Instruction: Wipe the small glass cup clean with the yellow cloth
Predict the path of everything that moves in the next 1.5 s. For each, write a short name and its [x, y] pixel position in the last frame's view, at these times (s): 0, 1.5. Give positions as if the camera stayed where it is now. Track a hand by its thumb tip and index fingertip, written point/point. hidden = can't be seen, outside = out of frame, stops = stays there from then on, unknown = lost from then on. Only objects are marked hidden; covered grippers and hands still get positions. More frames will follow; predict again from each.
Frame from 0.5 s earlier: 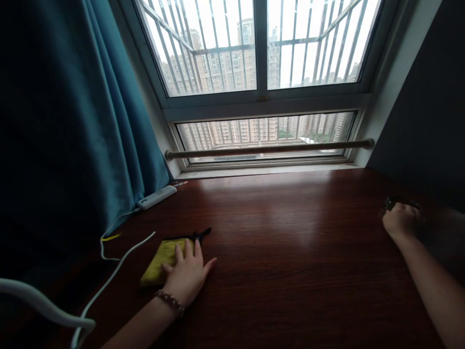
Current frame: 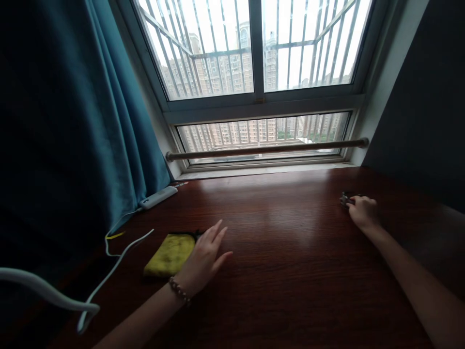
left hand: [229, 251]/[227, 228] [193, 209]/[191, 207]

